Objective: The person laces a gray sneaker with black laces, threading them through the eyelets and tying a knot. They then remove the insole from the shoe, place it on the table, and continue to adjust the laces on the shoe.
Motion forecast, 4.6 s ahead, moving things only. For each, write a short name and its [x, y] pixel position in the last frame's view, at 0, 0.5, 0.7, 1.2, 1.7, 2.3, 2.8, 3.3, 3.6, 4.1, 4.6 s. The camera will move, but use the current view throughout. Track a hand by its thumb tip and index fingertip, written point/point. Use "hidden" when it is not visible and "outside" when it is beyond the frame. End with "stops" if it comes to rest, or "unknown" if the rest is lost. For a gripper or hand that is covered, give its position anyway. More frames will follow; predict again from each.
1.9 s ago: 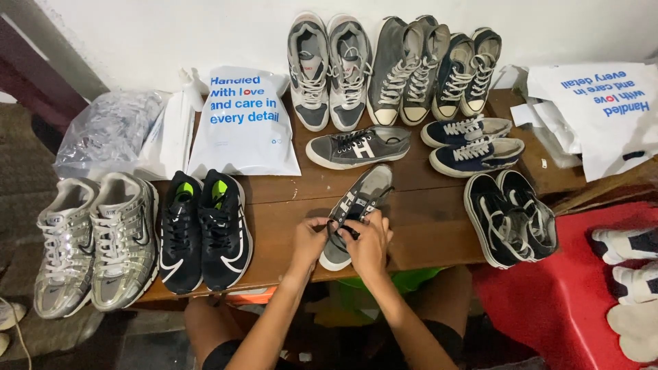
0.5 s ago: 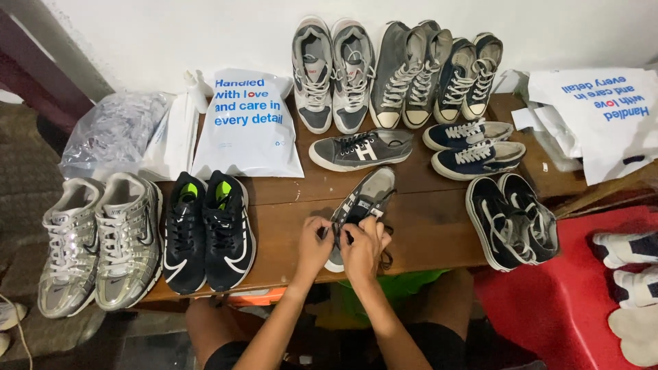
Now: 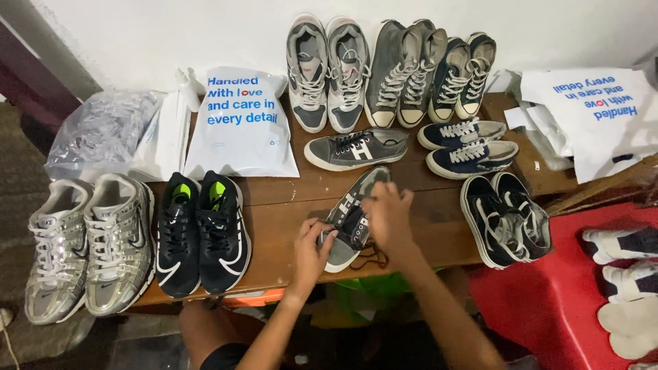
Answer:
black shoelace: [360, 234] [369, 239] [369, 238] [370, 238] [371, 239] [371, 230] [371, 228] [371, 229] [371, 229] [369, 225] [368, 211]
left hand: [334, 229]/[332, 229] [337, 235]/[331, 236] [336, 243]/[335, 244] [335, 193]/[332, 193] [351, 165]/[348, 165] [369, 147]/[367, 146] [375, 154]/[375, 151] [376, 154]/[373, 149] [380, 166]/[380, 165] [382, 166]/[379, 163] [378, 184]/[377, 187]
right hand: [361, 206]/[368, 214] [363, 159]/[370, 162] [363, 164]/[359, 165] [391, 189]/[387, 166] [386, 188]/[385, 182] [387, 160]/[380, 158] [385, 153]/[386, 139] [378, 156]/[379, 149] [377, 155]/[379, 143] [356, 210]/[354, 206] [346, 228]/[344, 226]

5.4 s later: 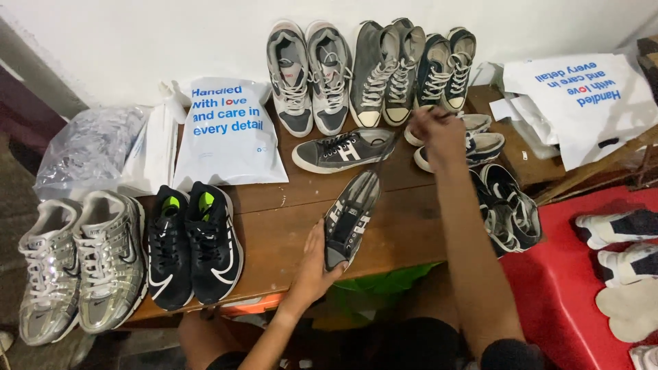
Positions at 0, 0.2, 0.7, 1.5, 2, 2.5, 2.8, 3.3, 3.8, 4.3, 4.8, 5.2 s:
black shoelace: [385, 162] [385, 160] [382, 167] [379, 167] [373, 177] [359, 201] [357, 209] [356, 209] [355, 209] [355, 202] [352, 207] [357, 203]
left hand: [346, 264]/[321, 221] [347, 262]/[322, 220] [344, 260]/[326, 229] [329, 242]/[333, 238] [331, 233]/[332, 232] [357, 263]/[328, 231] [347, 265]/[320, 227] [347, 266]/[317, 229] [345, 263]/[324, 232] [343, 247]/[323, 221] [358, 260]/[327, 234] [347, 183]/[359, 174]
right hand: [418, 112]/[422, 115] [427, 94]/[437, 105] [429, 109]/[428, 113] [406, 130]/[405, 133] [402, 146]/[402, 148] [375, 184]/[359, 187] [374, 198]/[370, 203] [366, 198]/[372, 202] [359, 188]/[366, 198] [360, 182]/[367, 193] [350, 179]/[358, 186] [356, 182]/[362, 180]

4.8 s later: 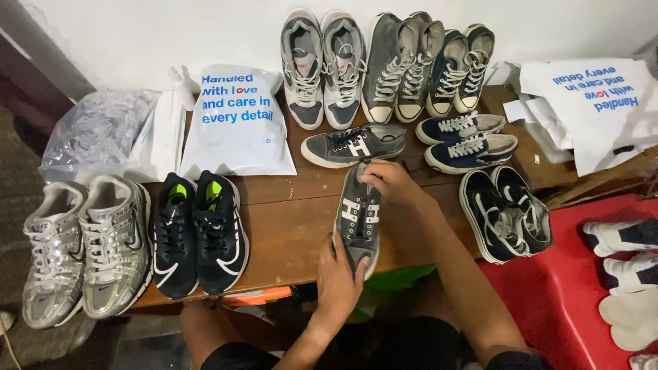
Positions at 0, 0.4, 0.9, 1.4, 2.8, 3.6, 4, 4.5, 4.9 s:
gray sneaker with white H logo: [359, 219] [366, 220] [366, 220] [366, 220] [337, 220] stops
black shoelace: [363, 203] [368, 200] [374, 199] [374, 226] [339, 233] [335, 236] [333, 238] [336, 236] [350, 224]
left hand: [366, 257]/[336, 230] [358, 179]/[371, 170] [375, 192]/[379, 191] [318, 301]/[324, 308] [346, 196]/[349, 195] [346, 194]/[345, 199] [344, 195]/[343, 200] [347, 198]/[349, 195] [349, 194]/[349, 192]
right hand: [362, 175]/[369, 182] [368, 179]/[374, 177] [371, 171]/[368, 163] [410, 163]/[405, 156] [341, 241]/[349, 207] [331, 244]/[324, 241] [300, 283]/[286, 274] [364, 245]/[359, 231] [356, 223]/[359, 206]

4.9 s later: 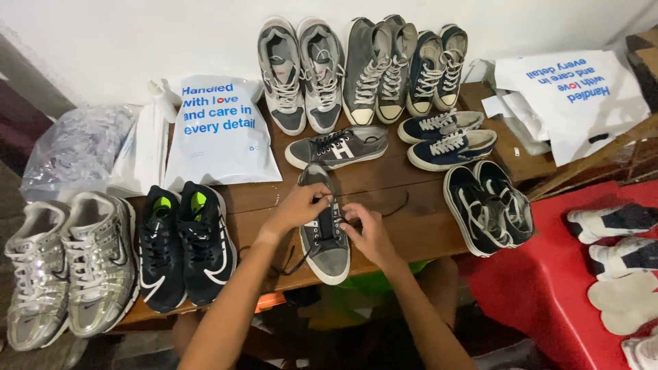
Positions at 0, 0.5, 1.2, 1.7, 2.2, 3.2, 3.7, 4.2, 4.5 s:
black shoelace: [335, 227] [328, 221] [249, 252] [274, 237] [264, 239] [287, 237] [303, 235] [310, 235] [315, 237]
left hand: [331, 197]/[332, 196] [331, 229]/[333, 215] [295, 232]/[295, 230] [239, 226]/[244, 219] [220, 223]/[221, 223] [276, 240]/[279, 227] [278, 235]/[281, 230] [265, 235]/[267, 227] [270, 237]/[271, 232]
right hand: [340, 226]/[343, 209] [339, 214]/[339, 219] [251, 236]/[228, 226] [323, 232]/[311, 228] [282, 238]/[268, 229] [299, 231]/[303, 227] [349, 235]/[348, 229] [369, 234]/[367, 230] [380, 235]/[380, 231]

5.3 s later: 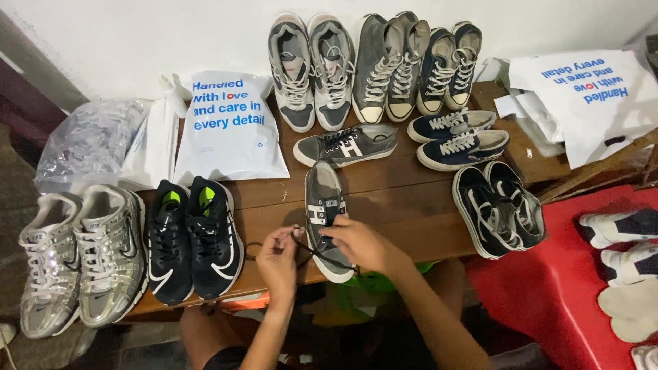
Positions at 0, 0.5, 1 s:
left hand: [296, 232]/[293, 229] [315, 236]/[312, 236] [311, 241]/[312, 237]

